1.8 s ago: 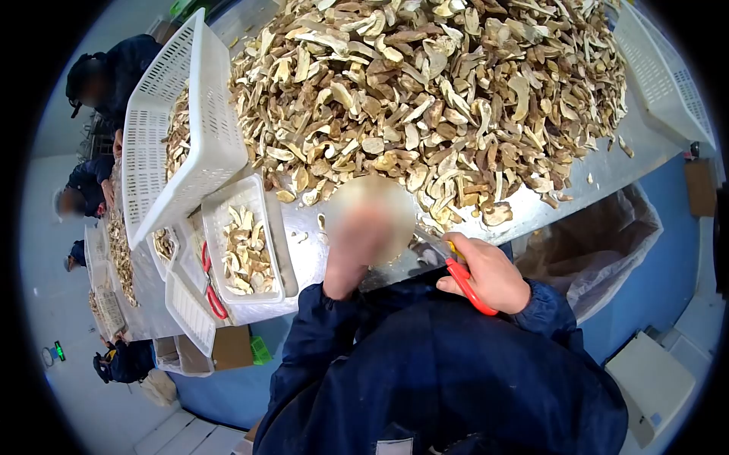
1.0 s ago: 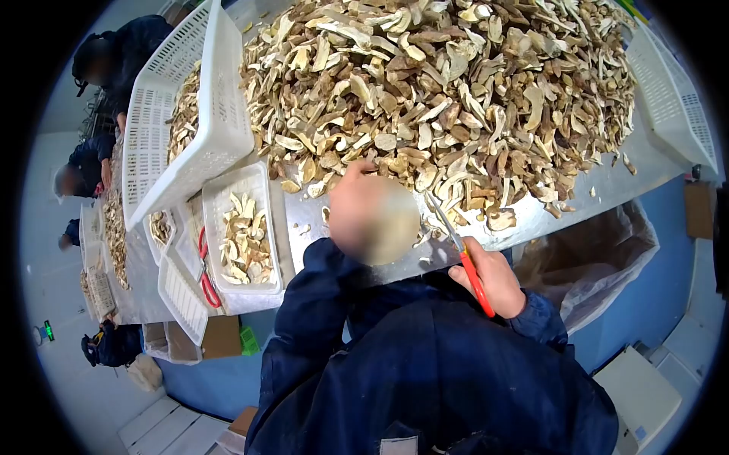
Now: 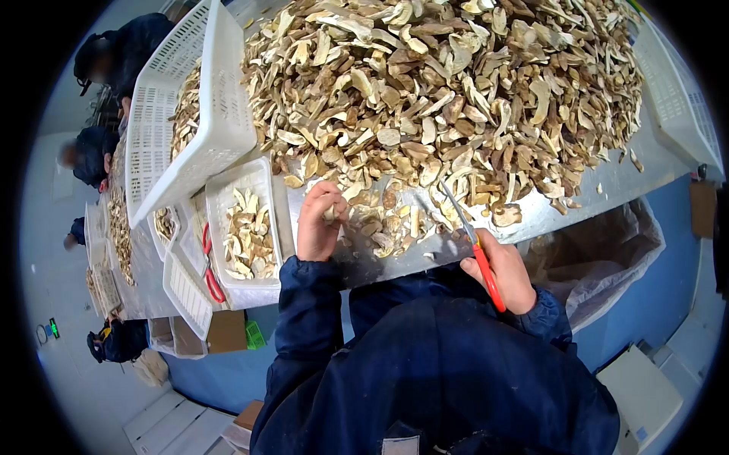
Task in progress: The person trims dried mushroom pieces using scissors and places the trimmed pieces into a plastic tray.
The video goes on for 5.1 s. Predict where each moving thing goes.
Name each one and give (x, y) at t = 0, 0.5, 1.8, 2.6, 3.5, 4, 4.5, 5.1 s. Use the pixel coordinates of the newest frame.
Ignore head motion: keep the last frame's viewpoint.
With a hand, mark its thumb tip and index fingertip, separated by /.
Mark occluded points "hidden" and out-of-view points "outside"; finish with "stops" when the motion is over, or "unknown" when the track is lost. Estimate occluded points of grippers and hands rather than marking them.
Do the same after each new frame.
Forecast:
red-handled scissors: (477, 249) (481, 249) (475, 248) (468, 251) (435, 264) (463, 247) (464, 246) (433, 271)
small dried mushroom piece: (333, 212) (323, 224) hidden hidden hidden hidden hidden hidden
oblong dried mushroom slice: hidden hidden hidden (334, 215) (343, 245) hidden hidden hidden
small pale mushroom piece: hidden hidden hidden hidden hidden hidden (227, 212) (380, 235)
left hand: (332, 195)/(338, 187) (322, 201)/(326, 198) (330, 191)/(319, 186) (320, 210)/(334, 192) (352, 249)/(363, 232) (234, 216)/(226, 214) (233, 209)/(227, 204) (379, 239)/(382, 234)
right hand: (458, 264)/(473, 238) (461, 265)/(476, 237) (456, 264)/(474, 238) (449, 268)/(467, 242) (417, 284)/(427, 261) (442, 262)/(451, 241) (444, 265)/(452, 241) (417, 294)/(429, 254)

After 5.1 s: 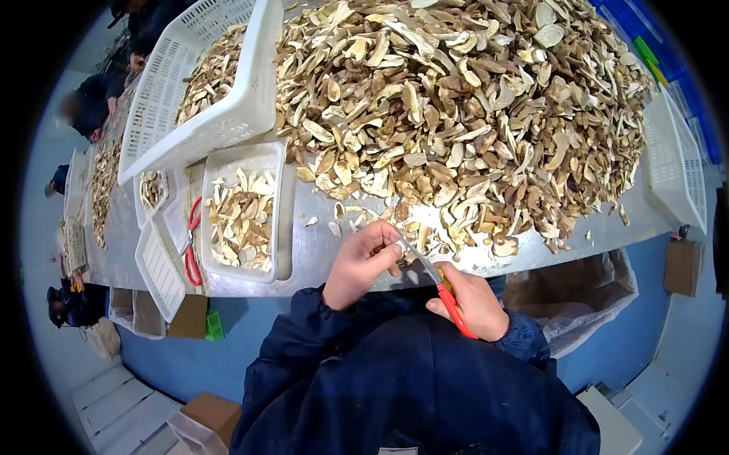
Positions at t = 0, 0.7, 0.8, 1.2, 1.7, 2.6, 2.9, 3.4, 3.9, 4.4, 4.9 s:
red-handled scissors: (441, 288) (469, 276) (470, 276) (472, 273) (476, 276) (477, 275) (475, 275) (477, 274) (487, 276) (484, 277) (478, 274)
handful of white mushroom slices: hidden hidden hidden (325, 206) (324, 207) (323, 207) (381, 237) (339, 206) (288, 212) hidden hidden
left hand: (398, 248)/(401, 244) (381, 180)/(368, 178) (386, 188)/(372, 182) (348, 218)/(347, 208) (390, 216)/(385, 204) (331, 199)/(341, 191) (382, 233)/(383, 230) (379, 212)/(374, 211) (309, 199)/(301, 190) (418, 216)/(414, 190) (367, 207)/(375, 191)
right hand: (423, 307)/(438, 271) (448, 292)/(465, 266) (450, 292)/(467, 267) (452, 287)/(468, 263) (456, 290)/(471, 264) (457, 288)/(473, 263) (455, 287)/(472, 262) (458, 288)/(474, 261) (466, 287)/(482, 262) (464, 290)/(480, 264) (458, 286)/(475, 261)

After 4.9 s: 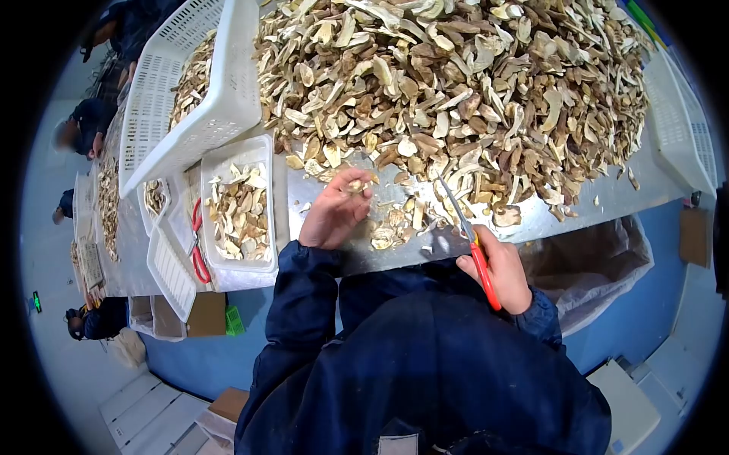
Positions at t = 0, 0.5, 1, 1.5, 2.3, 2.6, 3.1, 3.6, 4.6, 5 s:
red-handled scissors: (475, 247) (478, 248) (475, 249) (481, 249) (477, 252) (486, 251) (483, 248) (478, 253) (444, 256) (491, 241)
brown dried mushroom slice: hidden hidden (370, 198) (218, 210) hidden hidden hidden hidden hidden hidden
triangular pale mushroom piece: hidden hidden hidden hidden hidden (388, 176) (371, 179) (389, 182) (387, 208) hidden
left hand: (351, 187)/(360, 170) (390, 169)/(379, 157) (364, 188)/(382, 193) (240, 193)/(242, 187) (387, 176)/(379, 159) (397, 183)/(388, 168) (362, 165)/(381, 159) (385, 165)/(408, 159) (386, 208)/(387, 197) (417, 164)/(401, 147)
right hand: (454, 261)/(472, 233) (458, 262)/(475, 234) (454, 264)/(471, 234) (459, 263)/(477, 235) (457, 267)/(474, 238) (465, 264)/(483, 237) (462, 263)/(479, 234) (457, 269)/(476, 237) (432, 271)/(456, 239) (468, 252)/(490, 229)

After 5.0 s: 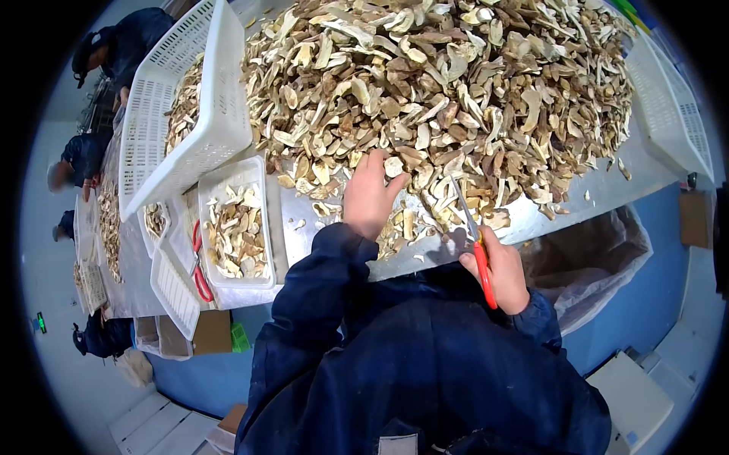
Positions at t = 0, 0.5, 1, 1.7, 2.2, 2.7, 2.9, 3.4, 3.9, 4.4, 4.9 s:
red-handled scissors: (478, 246) (473, 246) (479, 248) (483, 249) (475, 243) (469, 245) (461, 248) (428, 266) (443, 256) (454, 253) (454, 252)
round white mushroom slice: (393, 166) (373, 178) (351, 191) hidden hidden hidden hidden hidden hidden hidden hidden
yellowish dried mushroom piece: hidden hidden hidden hidden hidden (321, 171) (324, 182) (375, 230) (281, 246) hidden hidden
thin pale mushroom piece: hidden hidden hidden hidden hidden hidden hidden hidden hidden (326, 186) (319, 206)
left hand: (401, 176)/(385, 161) (366, 184)/(366, 189) (346, 185)/(354, 186) (319, 199)/(313, 189) (302, 188)/(291, 179) (325, 175)/(311, 174) (328, 190)/(325, 191) (375, 233)/(380, 241) (283, 231)/(288, 232) (333, 191)/(326, 188) (305, 197)/(318, 191)
right hand: (456, 258)/(477, 234) (454, 258)/(474, 232) (458, 260)/(478, 233) (460, 259)/(478, 231) (453, 256)/(469, 231) (447, 259)/(464, 231) (438, 266)/(453, 232) (413, 287)/(429, 246) (424, 275)/(441, 250) (434, 269)/(450, 245) (435, 267)/(452, 243)

